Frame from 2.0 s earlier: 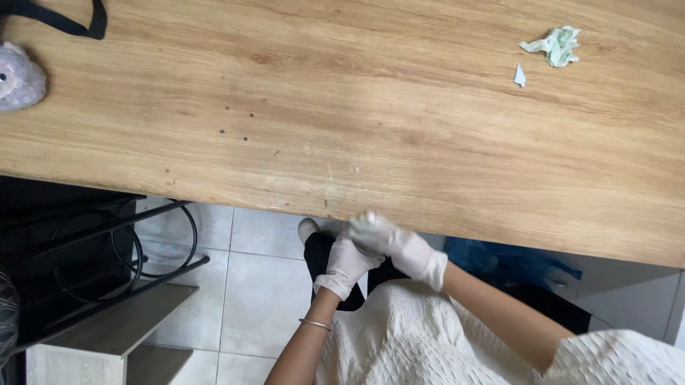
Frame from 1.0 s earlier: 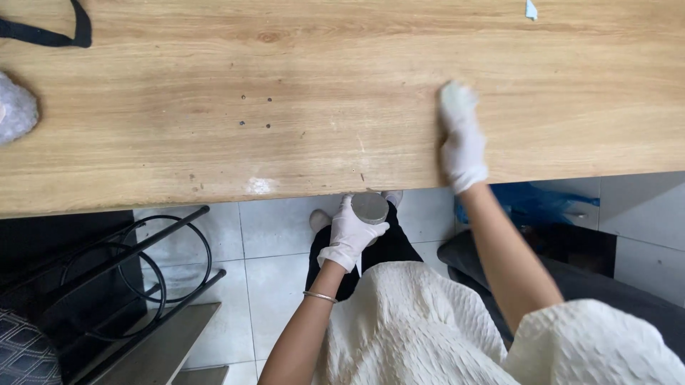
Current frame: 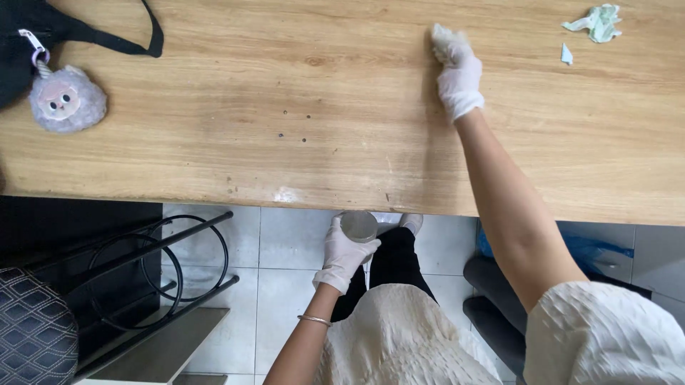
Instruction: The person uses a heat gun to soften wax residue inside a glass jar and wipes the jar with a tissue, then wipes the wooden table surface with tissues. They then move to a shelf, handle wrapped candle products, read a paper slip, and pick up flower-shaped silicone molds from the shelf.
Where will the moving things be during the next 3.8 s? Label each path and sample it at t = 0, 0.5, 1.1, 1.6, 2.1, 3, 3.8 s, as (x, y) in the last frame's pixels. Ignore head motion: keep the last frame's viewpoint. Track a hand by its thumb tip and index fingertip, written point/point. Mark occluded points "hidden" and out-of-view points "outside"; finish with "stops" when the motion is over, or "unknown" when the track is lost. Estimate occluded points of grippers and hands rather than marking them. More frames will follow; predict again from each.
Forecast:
crumpled white tissue wad: (446, 42) (356, 113) (280, 217) (233, 174) outside (228, 146) (164, 217)
translucent cylindrical jar: (359, 226) (346, 224) (287, 225) (254, 212) (211, 223) (220, 218) hidden
left hand: (380, 242)/(347, 215) (366, 237)/(335, 209) (315, 227)/(295, 215) (274, 218)/(249, 208) (200, 215)/(209, 210) (233, 227)/(205, 204) (235, 241)/(222, 216)
right hand: (431, 42)/(436, 23) (373, 121)/(350, 103) (300, 186)/(279, 176) (259, 185)/(220, 178) outside (244, 167)/(227, 155) (178, 235)/(152, 224)

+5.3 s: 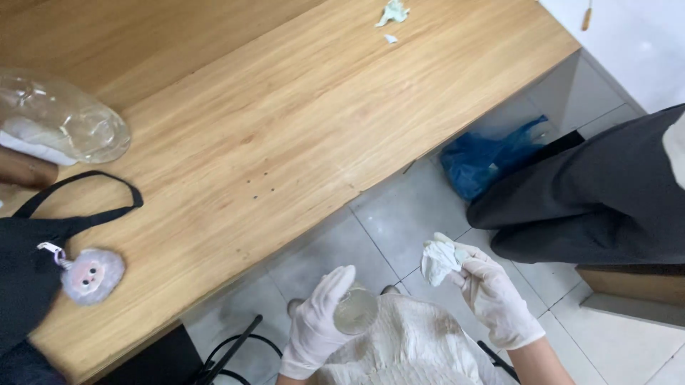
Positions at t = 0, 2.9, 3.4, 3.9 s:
crumpled white tissue wad: (439, 260) (550, 138) hidden hidden
translucent cylindrical jar: (354, 310) outside stops
left hand: (368, 316)/(347, 271) (436, 108)/(433, 104) unknown
right hand: (465, 254)/(449, 244) (552, 138)/(556, 131) (520, 142)/(510, 144) (514, 171)/(505, 173)

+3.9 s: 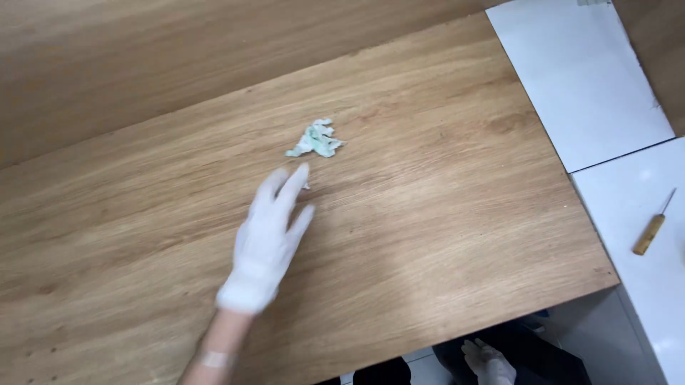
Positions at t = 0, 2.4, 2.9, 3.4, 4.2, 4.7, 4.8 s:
right hand: (487, 363)/(477, 354) (406, 345)/(403, 331) outside unknown

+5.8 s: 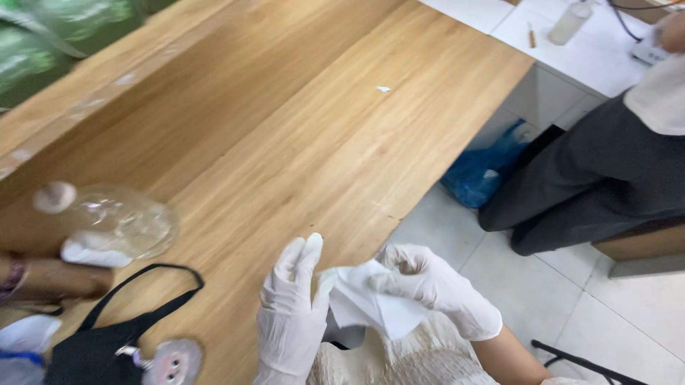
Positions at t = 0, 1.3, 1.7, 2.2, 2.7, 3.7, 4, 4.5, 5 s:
translucent cylindrical jar: (569, 24) (569, 24) (569, 24) (569, 24) (569, 24) outside (549, 5) (433, 42) (438, 15)
small pale blue triangular scrap: (383, 89) (383, 89) (382, 74) (410, 45) (460, 25) (442, 62) (428, 90) (430, 74) (423, 75)
flat white tissue sheet: (369, 299) (408, 101) (394, 159) (426, 43) stops
left hand: (328, 291)/(323, 251) (392, 119)/(382, 117) (379, 175)/(361, 179) (406, 63)/(387, 60) (462, 15)/(459, 13) (445, 48)/(446, 52) (430, 77)/(432, 79) (433, 62)/(433, 66) (427, 66)/(427, 74)
right hand: (376, 283)/(388, 285) (465, 88)/(460, 93) (385, 68)/(387, 64) (414, 41)/(412, 43) (468, 21)/(464, 20) outside (556, 1)/(548, 2) (443, 67)/(433, 61) (442, 62)/(433, 54)

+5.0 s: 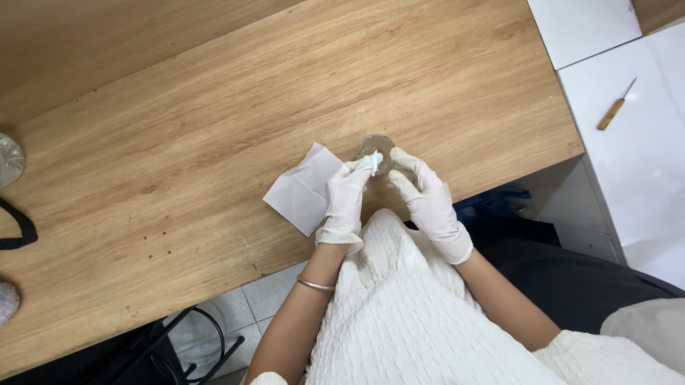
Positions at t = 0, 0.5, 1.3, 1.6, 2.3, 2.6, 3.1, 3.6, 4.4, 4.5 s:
small pale blue triangular scrap: (372, 161) (376, 158) stops
left hand: (373, 161)/(373, 166) (376, 156)/(377, 166) (384, 160)/(387, 153) (382, 160)/(384, 154) (372, 150)/(375, 156) (375, 145)/(375, 151) (378, 150)/(379, 157) stops
right hand: (389, 176)/(390, 150) (382, 167)/(376, 162) (388, 166)/(397, 143) (383, 170)/(385, 156) (383, 169)/(382, 155) (392, 160)/(381, 157) (393, 155)/(387, 156) stops

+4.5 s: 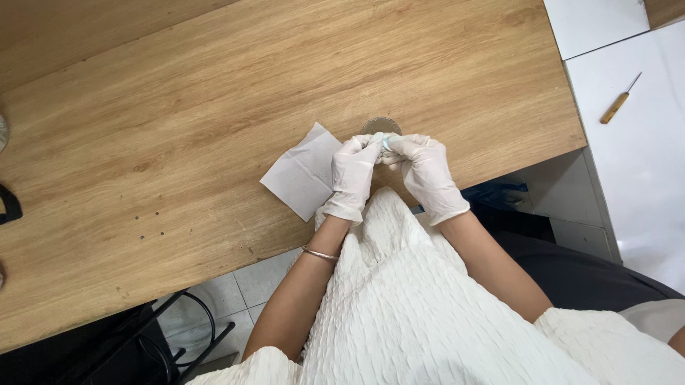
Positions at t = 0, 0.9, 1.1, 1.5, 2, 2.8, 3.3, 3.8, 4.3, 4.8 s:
translucent cylindrical jar: (380, 127) (380, 127) (380, 127) (380, 127) (380, 127) (380, 127) (380, 127) (380, 127) (424, 150) (618, 103)
small pale blue triangular scrap: (385, 142) (382, 138) (391, 138) (387, 141) (384, 143) (392, 139) (410, 140) (417, 155) (539, 189) (599, 218)
left hand: (379, 137)/(381, 142) (375, 139)/(380, 139) (369, 132)/(381, 132) (386, 140)/(386, 128) (379, 132)/(379, 137) (350, 116)/(371, 122) (360, 127)/(384, 136) (405, 187)/(400, 111) (414, 178)/(384, 120) (546, 146)/(527, 87)
right hand: (394, 140)/(390, 143) (389, 137)/(388, 141) (399, 139)/(390, 139) (401, 141)/(391, 135) (393, 143)/(387, 139) (398, 151)/(389, 134) (421, 137)/(420, 134) (430, 152)/(426, 148) (550, 194)/(537, 188) (597, 224)/(596, 217)

